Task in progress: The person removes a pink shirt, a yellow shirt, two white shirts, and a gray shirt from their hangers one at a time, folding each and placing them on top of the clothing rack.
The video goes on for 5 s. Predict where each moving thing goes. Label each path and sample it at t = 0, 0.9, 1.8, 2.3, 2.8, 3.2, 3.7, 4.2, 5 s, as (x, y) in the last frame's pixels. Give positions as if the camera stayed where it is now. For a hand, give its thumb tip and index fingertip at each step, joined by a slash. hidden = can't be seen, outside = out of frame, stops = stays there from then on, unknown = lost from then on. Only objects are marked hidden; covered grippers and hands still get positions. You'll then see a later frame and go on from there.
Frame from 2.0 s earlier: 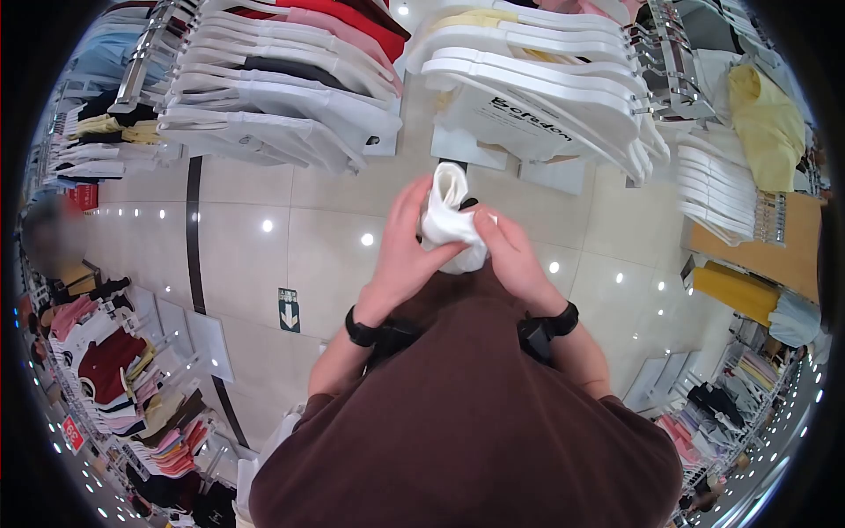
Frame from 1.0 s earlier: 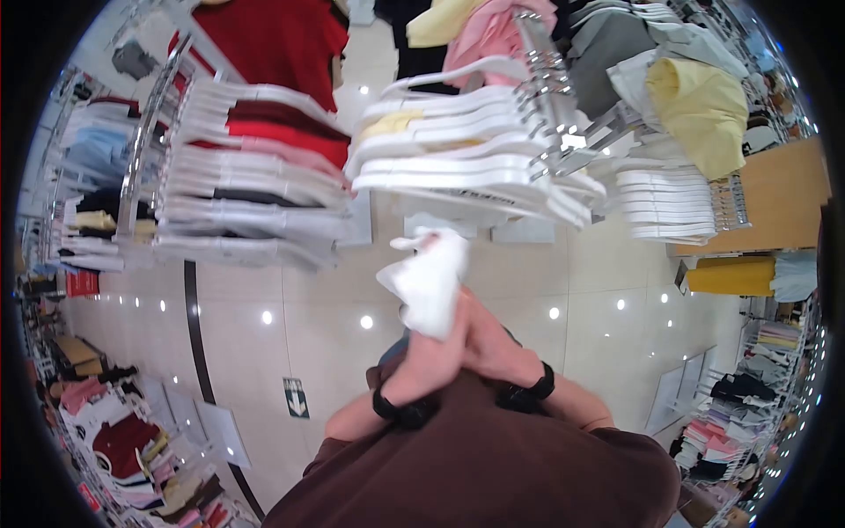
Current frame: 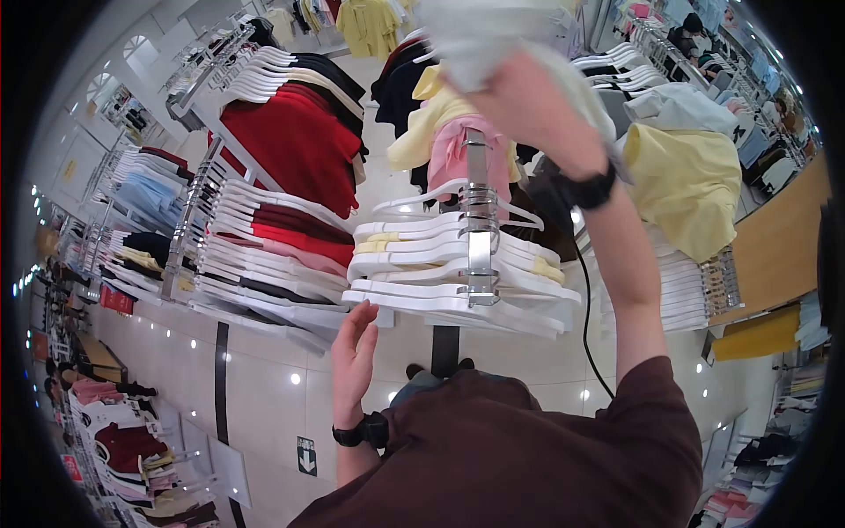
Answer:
white shirt: (508, 40) (454, 105) stops
bunch of white hangers with shirts: (456, 257) (458, 267) (451, 272) (453, 270) (452, 265) (463, 268) (464, 281) (464, 283) (446, 266)
left hand: (372, 328)/(367, 303) (377, 248)/(374, 229) (364, 302)/(360, 288) (364, 292)/(366, 288) (366, 276)/(354, 248) (378, 247)/(377, 244) (379, 258)/(382, 267) (385, 247)/(382, 253) (373, 266)/(375, 267)
right hand: (462, 92)/(459, 52) (535, 273)/(546, 250) (547, 281)/(560, 264) (545, 284)/(546, 281) (542, 278)/(543, 258) (548, 258)/(545, 253) (552, 265)/(539, 265) (553, 273)/(544, 270) (547, 265)/(541, 263)

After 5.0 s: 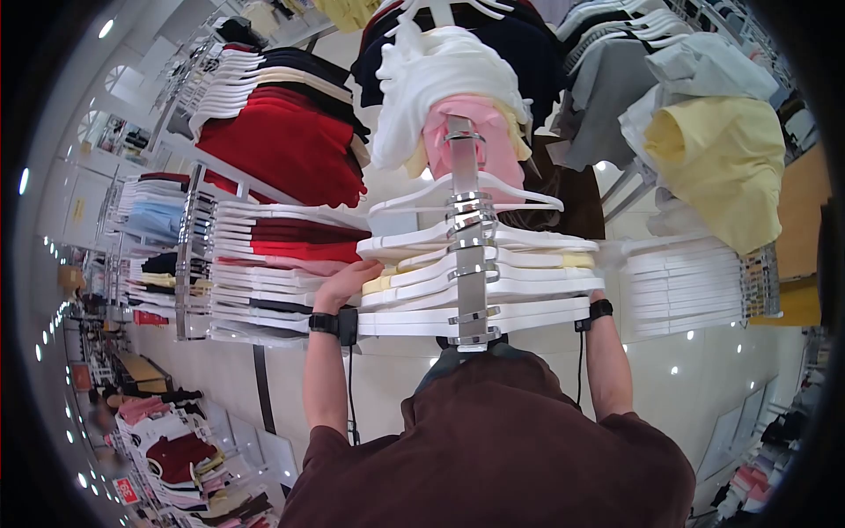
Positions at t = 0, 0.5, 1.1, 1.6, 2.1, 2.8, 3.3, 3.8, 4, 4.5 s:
pale yellow shirt: hidden (401, 341) (406, 401) (413, 424) (420, 455) (432, 439) (402, 429) (414, 432) (406, 434) (425, 413)
left hand: (380, 267)/(384, 265) (390, 322)/(400, 321) (362, 390)/(369, 402) (361, 440)/(370, 453) (343, 467)/(351, 464) (393, 457)/(405, 442) (391, 466)/(387, 456) (385, 466)/(378, 445) (390, 461)/(385, 440) (405, 445)/(403, 426)
right hand: (571, 244)/(565, 240) (574, 289)/(570, 286) (478, 386)/(472, 362) (453, 395)/(439, 384) (496, 477)/(493, 471) (441, 454)/(436, 441) (405, 450)/(399, 432) (407, 445)/(408, 428) (390, 458)/(388, 451) (426, 437)/(420, 416)

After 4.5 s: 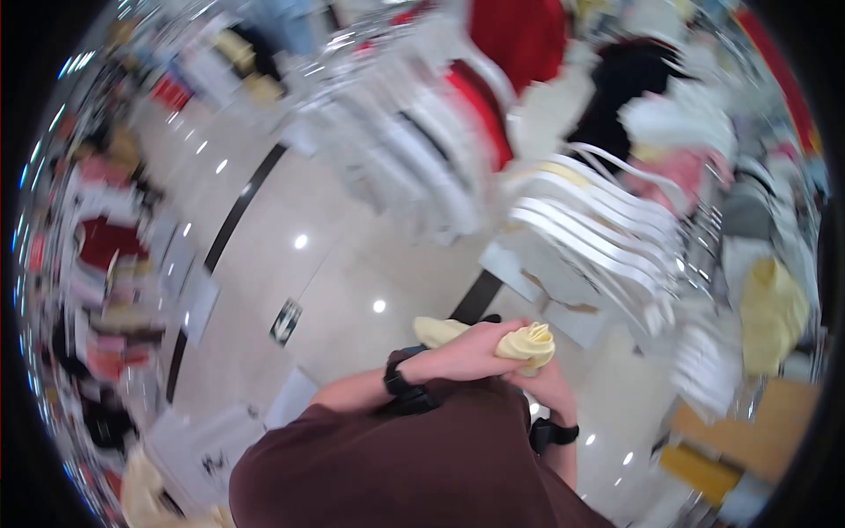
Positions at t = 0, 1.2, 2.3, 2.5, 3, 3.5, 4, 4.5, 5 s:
pale yellow shirt: (515, 343) (689, 104) (696, 120) stops
white plastic hanger: hidden (648, 210) (648, 210) (648, 210) (648, 210) (648, 210) (648, 210) (726, 255) (757, 294)
bunch of white hangers with shirts: (601, 218) (601, 218) (606, 241) (609, 242) (608, 245) (604, 251) (601, 247) (597, 259) (606, 251)
left hand: (524, 365)/(525, 342) (590, 229)/(590, 204) (574, 213)/(574, 203) (570, 197)/(571, 182) (589, 189)/(586, 172) (597, 201)/(589, 189) (596, 201)/(587, 197) (600, 194)/(586, 193) (616, 172)/(621, 161)
right hand: (508, 368)/(512, 343) (716, 134)/(722, 111) (666, 294)/(670, 287) (675, 292)/(675, 286) (686, 297)/(687, 289) (687, 278)/(686, 272) (682, 252)/(674, 245) (731, 275)/(733, 278) (782, 313)/(782, 318)

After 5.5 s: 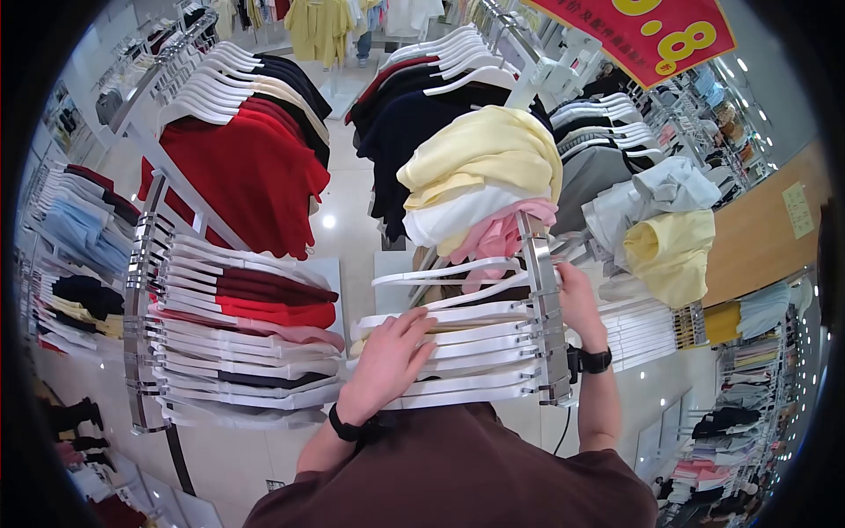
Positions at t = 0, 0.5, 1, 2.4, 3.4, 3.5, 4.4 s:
white shirt with black lettering: hidden hidden hidden (524, 345) (516, 338) (513, 338) (482, 329)
white plastic hanger: (508, 286) (484, 263) (615, 276) (538, 390) (551, 361) stops
white plastic hanger: (469, 269) (479, 274) (599, 283) (529, 396) (546, 369) stops
bunch of white hangers with shirts: (462, 354) (450, 344) (464, 341) (466, 297) stops
left hand: (432, 346)/(432, 321) (474, 402)/(480, 347) (518, 392)/(521, 333) (451, 377)/(440, 348) (397, 325)/(393, 318) (392, 324)/(382, 313) (366, 292)/(360, 291)
right hand: (549, 276)/(548, 265) (500, 281)/(498, 266) (629, 292)/(636, 278) (550, 388)/(552, 375) (579, 346)/(581, 333) (579, 341)/(581, 327) (556, 310)/(536, 309)

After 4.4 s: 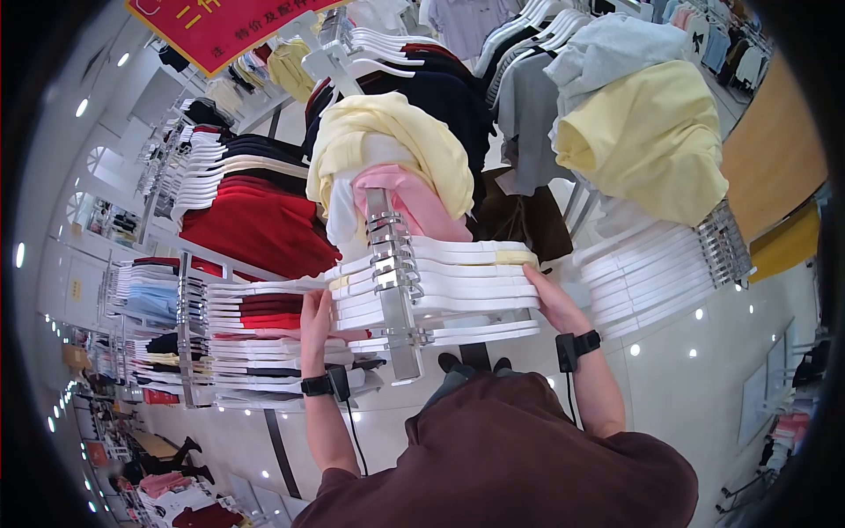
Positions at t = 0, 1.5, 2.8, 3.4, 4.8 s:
white shirt with black lettering: (433, 304) (481, 401) (412, 467) (370, 454) (400, 471)
left hand: (322, 291)/(327, 290) (408, 420)/(418, 413) (367, 469)/(381, 467) (389, 484)/(386, 461) (391, 466)/(387, 461)
right hand: (528, 265)/(515, 269) (549, 401)/(546, 394) (478, 462)/(482, 459) (393, 464)/(390, 456) (423, 474)/(420, 466)

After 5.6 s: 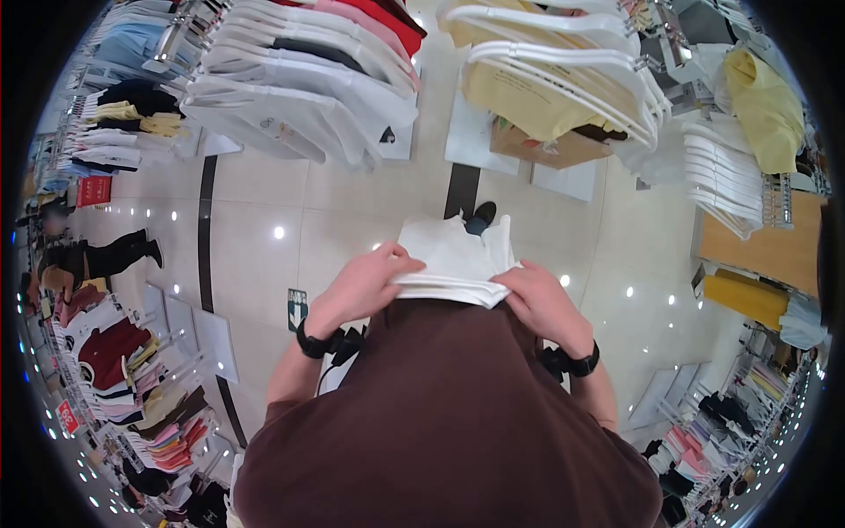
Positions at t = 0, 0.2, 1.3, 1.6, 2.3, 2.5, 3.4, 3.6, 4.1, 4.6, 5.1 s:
white shirt with black lettering: (452, 264) (451, 279) (473, 276) (478, 281) (486, 271) (463, 269) (478, 272) (488, 265) (528, 276) (550, 218) (665, 186)
left hand: (392, 281)/(416, 265) (409, 322)/(430, 302) (468, 310)/(476, 302) (469, 322)/(483, 315) (475, 301)/(482, 295) (468, 303)/(481, 290) (459, 318)/(458, 305) (471, 296)/(466, 284) (529, 298)/(554, 262) (538, 208)/(543, 202) (689, 177)/(683, 160)
right hand: (508, 289)/(497, 280) (506, 315)/(497, 303) (518, 295)/(509, 281) (539, 279)/(537, 268) (537, 282)/(529, 267) (520, 277)/(515, 261) (551, 276)/(542, 274) (548, 282)/(543, 275) (528, 296)/(528, 272) (583, 228)/(571, 204) (620, 197)/(619, 166)

